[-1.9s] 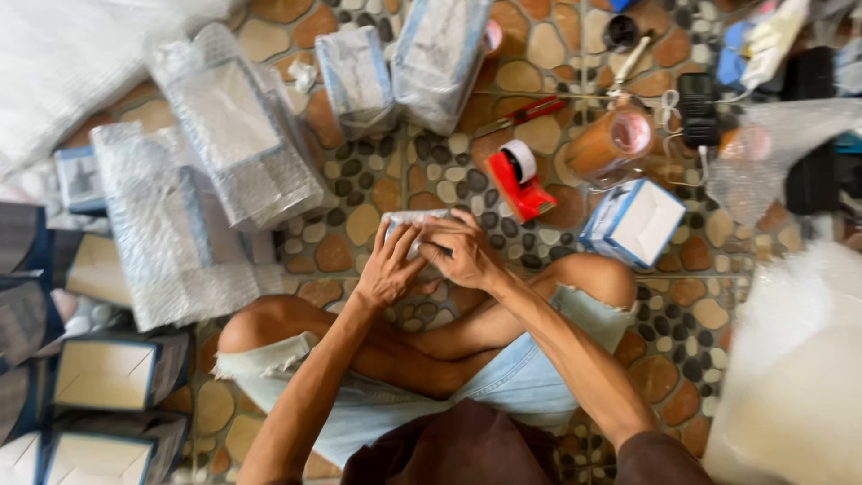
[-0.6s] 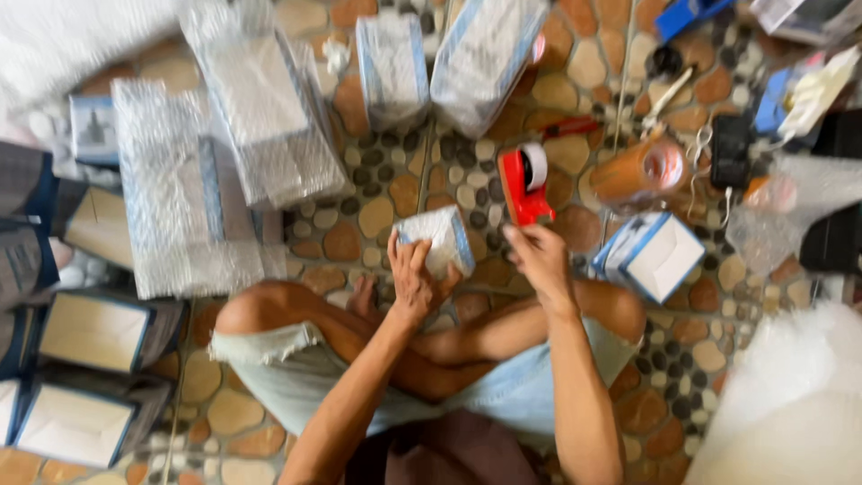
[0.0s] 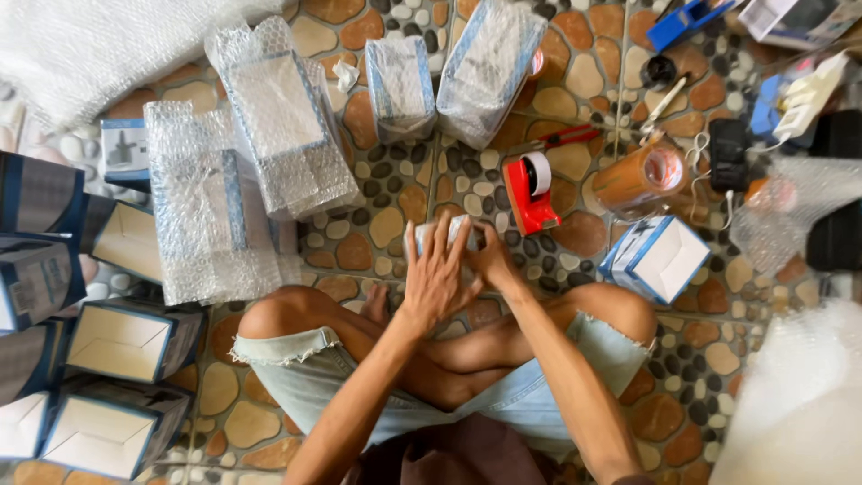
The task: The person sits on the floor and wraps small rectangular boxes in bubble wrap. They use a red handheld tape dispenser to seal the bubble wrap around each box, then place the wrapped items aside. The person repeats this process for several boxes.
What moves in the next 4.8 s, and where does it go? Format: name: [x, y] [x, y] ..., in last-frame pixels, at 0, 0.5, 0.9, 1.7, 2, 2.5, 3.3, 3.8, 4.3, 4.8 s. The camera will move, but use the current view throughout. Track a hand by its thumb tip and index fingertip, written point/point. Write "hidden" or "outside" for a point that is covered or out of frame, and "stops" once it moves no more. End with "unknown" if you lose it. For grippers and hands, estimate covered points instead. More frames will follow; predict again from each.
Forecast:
bubble-wrapped blue and white box: [442, 242] [416, 129] [404, 39] [411, 46] stops
bubble-wrapped blue and white box: [277, 113] [277, 113] [277, 113] [412, 180] [460, 231] [461, 239] [467, 248] [468, 245] [470, 240] [460, 238]
left hand: [477, 278]/[468, 219] [441, 166]/[369, 89] [419, 46]/[365, 105] [438, 221]/[386, 167] [453, 268]/[424, 238] [449, 257]/[428, 238] [466, 295]/[467, 268] [481, 281]/[473, 258] [476, 263]/[477, 252] [473, 265]/[464, 252]
right hand: [453, 246]/[471, 223] [496, 252]/[499, 247] [478, 260]/[483, 253] [464, 235]/[457, 214] [476, 255]/[494, 226] [474, 269]/[481, 242] [463, 215]/[494, 163] [514, 219]/[514, 222] [560, 230]/[560, 238] [472, 240]/[480, 241]

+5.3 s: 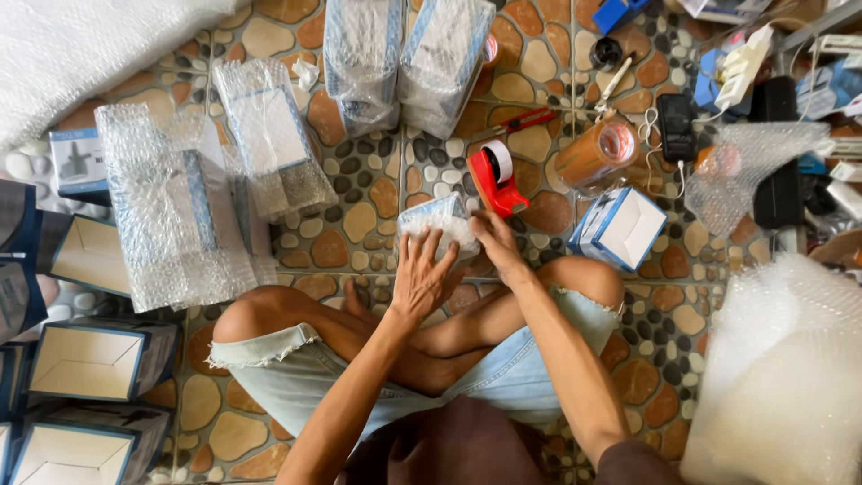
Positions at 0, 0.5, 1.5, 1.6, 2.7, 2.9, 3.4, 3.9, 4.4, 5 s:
bubble-wrapped blue and white box: [439, 226] [441, 226] [439, 230] [440, 219] [421, 250] [451, 209] [434, 227] stops
left hand: [464, 268]/[456, 242] [463, 242]/[438, 233] [466, 271]/[458, 215] [449, 267]/[470, 197] [471, 214]/[415, 221] [451, 222]/[410, 205] [426, 264]/[422, 236] [459, 271]/[444, 241] [459, 267]/[441, 248] [458, 260]/[443, 250]
right hand: [469, 220]/[471, 210] [520, 197]/[524, 193] [453, 240]/[475, 229] [475, 234]/[486, 227] [462, 224]/[444, 258] [454, 207]/[446, 207] [442, 274]/[437, 238] [451, 271]/[435, 209] [439, 247]/[435, 245] [529, 214]/[527, 217]

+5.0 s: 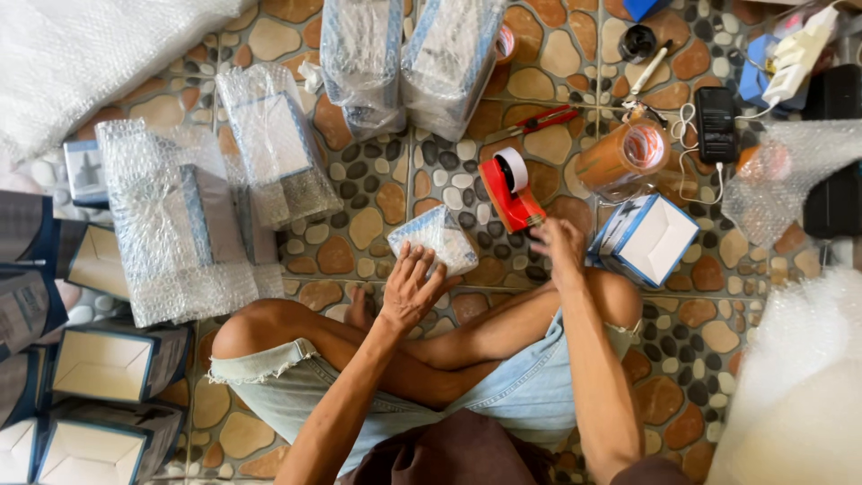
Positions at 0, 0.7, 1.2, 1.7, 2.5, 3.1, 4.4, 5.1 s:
bubble-wrapped blue and white box: [434, 242] [425, 239] [415, 214] [452, 210] [508, 122] stops
bubble-wrapped blue and white box: [275, 143] [275, 143] [275, 143] [275, 143] [268, 126] [421, 257] [445, 240] [447, 243]
red tape dispenser: [512, 190] [512, 190] [512, 190] [574, 180] [570, 173] [570, 173] [570, 173] [537, 173]
left hand: [459, 275]/[443, 264] [458, 272]/[440, 262] [409, 198]/[387, 187] [445, 248]/[464, 201] [311, 118]/[227, 104] [413, 221]/[391, 230] [464, 287]/[454, 258] [449, 268]/[452, 252]
right hand: [541, 221]/[540, 224] [429, 242]/[464, 242] [503, 240]/[513, 232] [544, 203]/[561, 193] [524, 235]/[525, 229] [434, 208]/[442, 227] [458, 232]/[455, 228] [521, 204]/[547, 197]

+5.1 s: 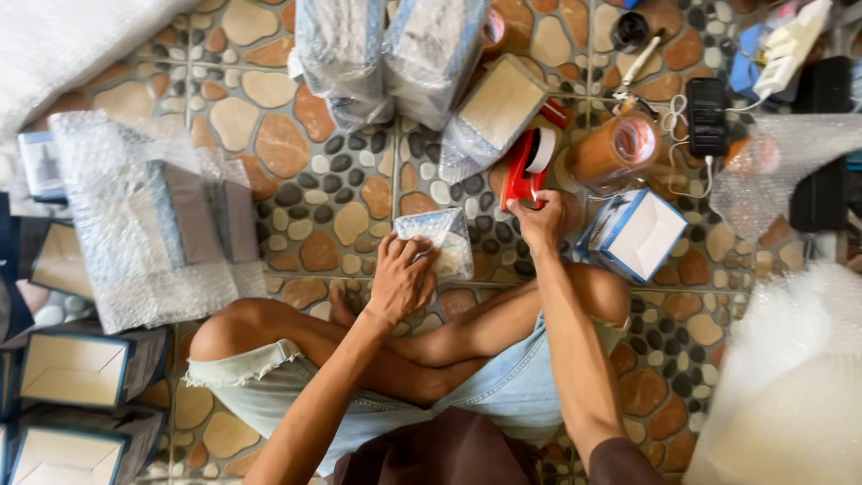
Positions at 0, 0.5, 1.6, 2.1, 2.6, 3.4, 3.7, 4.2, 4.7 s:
bubble-wrapped blue and white box: [434, 242] [436, 244] [431, 245] [409, 250] [444, 219] [420, 234] [416, 231] [424, 236] [420, 240]
left hand: [435, 269]/[438, 252] [440, 264]/[435, 239] [428, 241]/[391, 203] [448, 223]/[419, 206] [420, 229]/[398, 205] [437, 278]/[432, 248] [438, 276]/[424, 252] [451, 272]/[435, 245] [444, 259]/[435, 249]
right hand: [510, 201]/[537, 194] [516, 216]/[521, 223] [505, 255]/[512, 238] [485, 251]/[492, 251] [446, 230]/[459, 226] [429, 219]/[447, 171] [418, 236]/[425, 237] [534, 199]/[537, 197] [527, 221]/[538, 222]

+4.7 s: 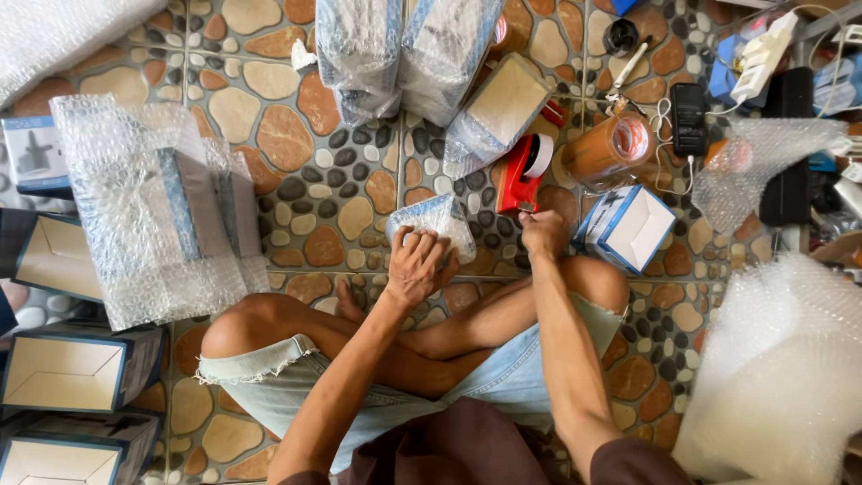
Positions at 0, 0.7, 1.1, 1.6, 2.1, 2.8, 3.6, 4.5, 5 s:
bubble-wrapped blue and white box: [497, 113] [497, 113] [497, 112] [475, 155] [437, 221] [440, 220] [436, 214] [480, 161] [480, 161]
bubble-wrapped blue and white box: [432, 230] [423, 225] [385, 186] [311, 133] [291, 128] [291, 128] [291, 128] [296, 124] [316, 136]
left hand: [454, 249]/[446, 239] [449, 245]/[439, 234] [370, 153]/[339, 136] [362, 181]/[369, 161] [419, 218]/[399, 216] [450, 232]/[438, 199] [453, 230]/[434, 191] [331, 177]/[308, 133] [363, 168]/[331, 149]
right hand: [522, 214]/[532, 215] [440, 224]/[471, 216] [479, 159]/[509, 113] [454, 200]/[469, 158] [449, 239]/[459, 235] [530, 194]/[535, 194] [432, 218]/[450, 213] [565, 152]/[584, 143] [536, 201]/[539, 201]

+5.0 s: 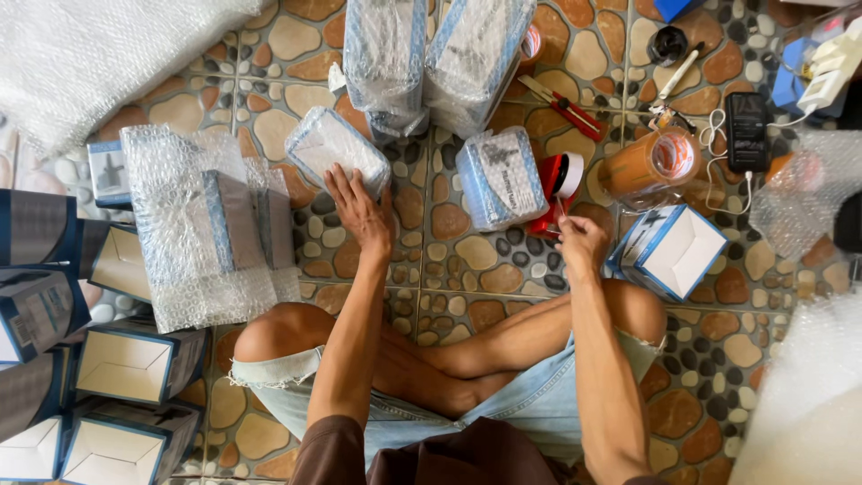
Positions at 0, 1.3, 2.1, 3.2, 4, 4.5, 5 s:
bubble-wrapped blue and white box: [502, 178] [502, 178] [504, 196] [536, 116] stops
bubble-wrapped blue and white box: [338, 155] [390, 187] [361, 176] [317, 129] stops
bubble-wrapped blue and white box: [193, 225] [193, 225] [193, 225] [395, 198] [441, 236] [436, 238] [448, 230]
left hand: [384, 184]/[354, 166] [412, 232]/[407, 213] [374, 220]/[367, 207] [414, 248]/[343, 196] [426, 264]/[420, 241] [454, 275]/[445, 250] [468, 266]/[450, 239]
right hand: [562, 218]/[566, 218] [425, 227]/[445, 218] [485, 238]/[508, 215] [407, 230]/[412, 202] [444, 277]/[442, 249] [454, 207]/[466, 176] [514, 227]/[515, 223]

